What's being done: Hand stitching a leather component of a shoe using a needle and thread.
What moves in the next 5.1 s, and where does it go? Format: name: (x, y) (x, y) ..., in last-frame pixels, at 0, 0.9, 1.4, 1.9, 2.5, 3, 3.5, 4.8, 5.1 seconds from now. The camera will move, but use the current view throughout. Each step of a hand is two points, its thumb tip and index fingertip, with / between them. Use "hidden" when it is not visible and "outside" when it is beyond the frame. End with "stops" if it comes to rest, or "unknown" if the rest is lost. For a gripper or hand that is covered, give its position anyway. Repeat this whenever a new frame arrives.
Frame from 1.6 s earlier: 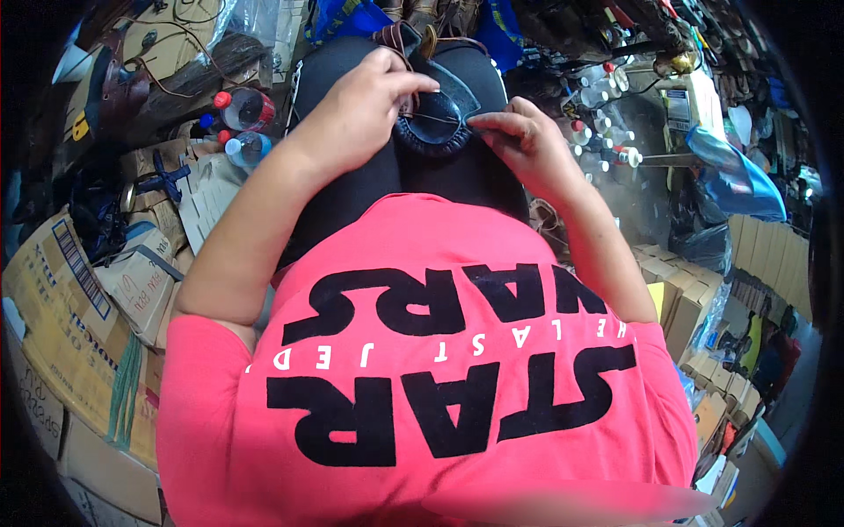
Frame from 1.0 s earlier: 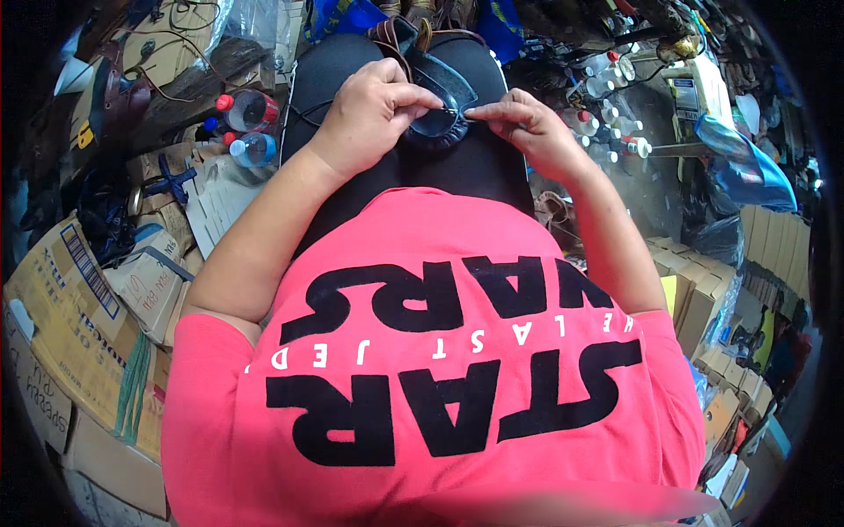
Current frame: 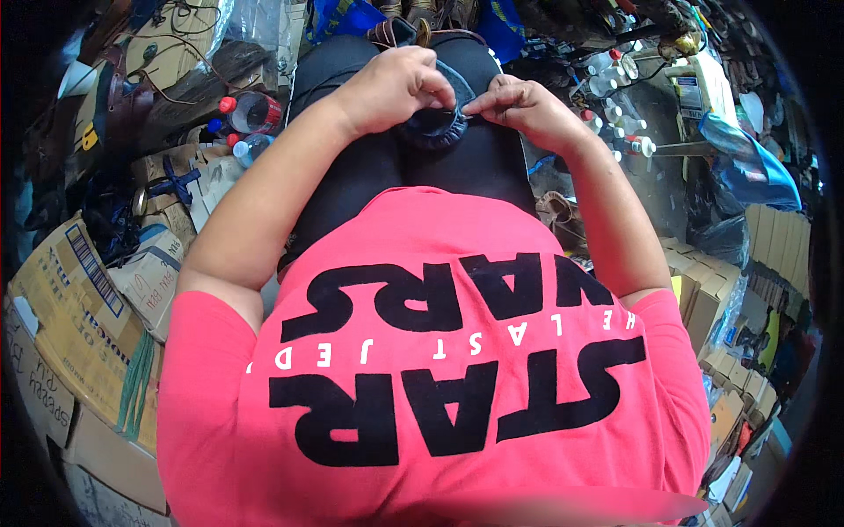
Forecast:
dark leather shoe upper: (438, 108) (446, 89) (447, 86) (450, 83) (438, 93) (438, 93) (438, 93) (441, 101) (445, 105)
dark stitching thread: (314, 90) (317, 101) (488, 134) (468, 110) (353, 87) (359, 102) (369, 87) (322, 61) (325, 63)
metal sewing needle: (456, 112) (452, 111) (491, 117) hidden hidden hidden hidden (471, 108) (470, 115)
left hand: (435, 100)/(447, 99) (434, 107)/(435, 97) (435, 109)/(434, 104) (434, 110)/(432, 103) (211, 82)/(216, 84) (267, 138)/(254, 128) unknown
right hand: (487, 119)/(465, 110) (459, 118)/(465, 114) (509, 156)/(514, 149) (485, 114)/(491, 108) (595, 100)/(585, 100) (638, 108)/(614, 123) (643, 213)/(648, 209) (484, 116)/(478, 106) (490, 129)/(481, 120)

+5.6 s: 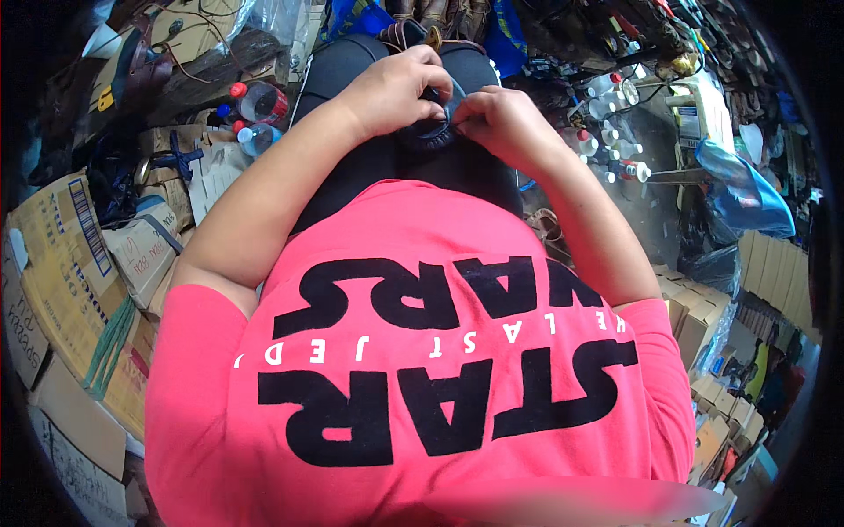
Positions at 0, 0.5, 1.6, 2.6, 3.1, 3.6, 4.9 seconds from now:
dark leather shoe upper: (433, 105) (425, 90) (425, 90) (439, 106) (434, 109) (433, 107) (430, 93)
dark stitching thread: (330, 79) (496, 122) (489, 129) (483, 132) (476, 132) (469, 128) (432, 114)
left hand: (434, 108)/(445, 88) (298, 32)/(322, 35) (234, 72)/(233, 44) (458, 103)/(458, 100) (452, 106)/(465, 105) (452, 109)/(464, 105) (388, 115)/(397, 107)
right hand: (465, 126)/(462, 118) (637, 178)/(623, 164) (638, 172)/(624, 161) (504, 138)/(494, 127) (493, 127)/(482, 119) (478, 125)/(475, 118) (491, 142)/(466, 127)

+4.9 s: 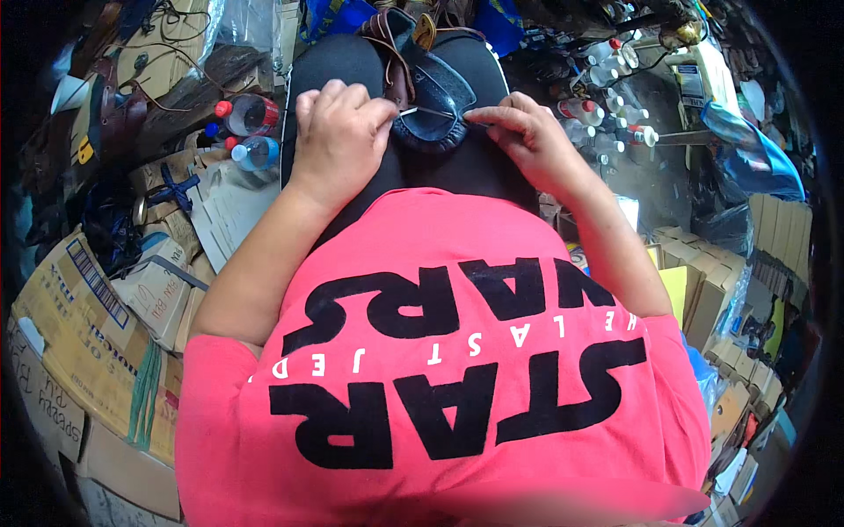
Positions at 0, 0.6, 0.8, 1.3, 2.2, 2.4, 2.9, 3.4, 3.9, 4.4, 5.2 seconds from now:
dark stitching thread: (435, 112) (480, 132) (479, 132) (479, 130) (477, 126) (489, 131) (317, 90) (354, 107) (492, 116) (344, 68) (483, 122)
metal sewing needle: (407, 112) (442, 113) (447, 116) (442, 114) (473, 112) (493, 115) (524, 116) (550, 118) hidden hidden (467, 116)
left hand: (388, 119)/(397, 109) (411, 116)/(426, 111) (419, 115)/(432, 113) (416, 123)/(429, 110) (417, 110)/(419, 106) (436, 108)/(436, 103) (430, 115)/(432, 112) (240, 117)/(243, 120) (329, 102)/(328, 117) unknown
right hand: (500, 133)/(473, 120) (501, 123)/(472, 114) (493, 123)/(469, 114) (483, 127)/(468, 111) (489, 121)/(493, 113) (513, 140)/(515, 131) (489, 119)/(489, 116) (563, 120)/(564, 129) (559, 93)/(541, 108) (631, 195)/(627, 185) (486, 119)/(480, 108)

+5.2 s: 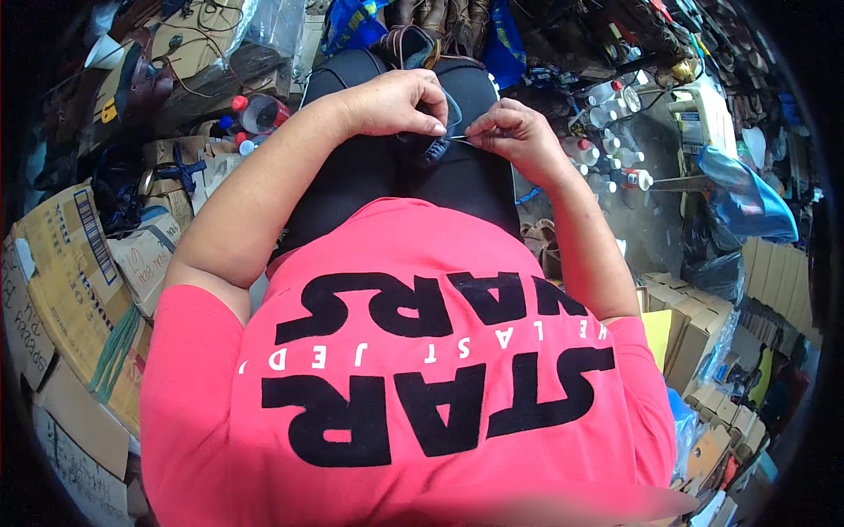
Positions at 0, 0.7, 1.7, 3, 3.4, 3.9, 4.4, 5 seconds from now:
dark stitching thread: (472, 144) (325, 77) (407, 132) (478, 146) (329, 98) (469, 147) (330, 79) (329, 80)
left hand: (440, 133)/(435, 125) (435, 138)/(449, 133) (348, 127)/(350, 112) (312, 63)/(322, 41) (461, 129)/(446, 116) (447, 119)/(456, 117) (442, 121)/(454, 118) (441, 127)/(455, 122)
right hand: (475, 142)/(471, 130) (468, 157)/(458, 147) (491, 150)/(496, 158) (588, 140)/(588, 122) (467, 154)/(486, 152) (487, 148)/(478, 134) (478, 147)/(473, 136) (488, 141)/(474, 132)

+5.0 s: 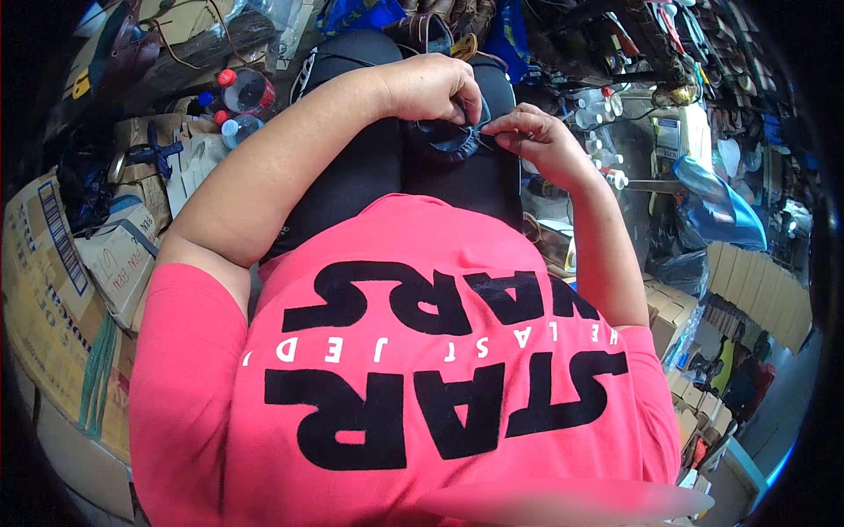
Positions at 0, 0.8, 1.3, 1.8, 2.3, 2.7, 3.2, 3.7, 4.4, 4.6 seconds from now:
dark leather shoe upper: (448, 119) (448, 103) (447, 100) (448, 100) (447, 100) (446, 100) (446, 96) (443, 94) stops
dark stitching thread: (340, 61) (448, 126) (451, 127) (484, 147) (485, 150) (484, 149) (341, 73) (343, 75) (490, 152) (489, 159)
metal sewing needle: hidden hidden (432, 123) (459, 130) (455, 130) (456, 131) (453, 133) (472, 135) (494, 137) (494, 140)
left hand: (456, 124)/(471, 121) (396, 104)/(443, 86) (413, 131)/(417, 125) (426, 126)/(441, 124) (417, 123)/(439, 122) (425, 124)/(443, 124) (434, 135)/(449, 125) (449, 138)/(446, 128) (445, 122)/(445, 120) (435, 127)/(438, 126)
right hand: (500, 143)/(488, 133) (500, 152)/(488, 139) (496, 162)/(480, 140) (503, 148)/(481, 135) (496, 140)/(478, 133) (497, 142)/(477, 132) (491, 150)/(476, 134) (472, 140)/(474, 130) (522, 153)/(524, 153) (529, 116)/(534, 109)

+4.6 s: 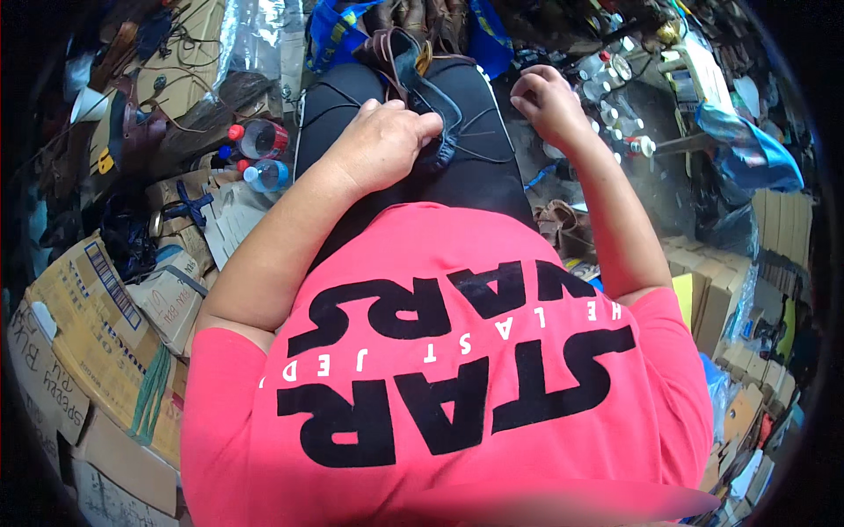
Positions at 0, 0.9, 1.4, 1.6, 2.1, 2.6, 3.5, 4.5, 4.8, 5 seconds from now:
dark leather shoe upper: (427, 100) (417, 102) (417, 102) (417, 102) (427, 117) (431, 113) (415, 107) stops
dark stitching thread: (483, 153) (481, 159) (347, 119) (353, 132) (329, 82) (330, 83) (482, 140) (483, 131) (301, 247) (259, 264)
metal sewing needle: (480, 133) hidden hidden hidden (458, 129) (453, 135) hidden hidden hidden hidden
left hand: (420, 135)/(423, 133) (385, 106)/(400, 131) unknown
right hand: (513, 99)/(517, 91) (562, 47)/(542, 62) (639, 202)/(639, 198) (567, 163)/(565, 156) (476, 130)/(468, 122) (482, 144)/(465, 139) (602, 112)/(585, 115) (599, 126)/(598, 110) (494, 91)/(491, 69) (485, 84)/(483, 68)

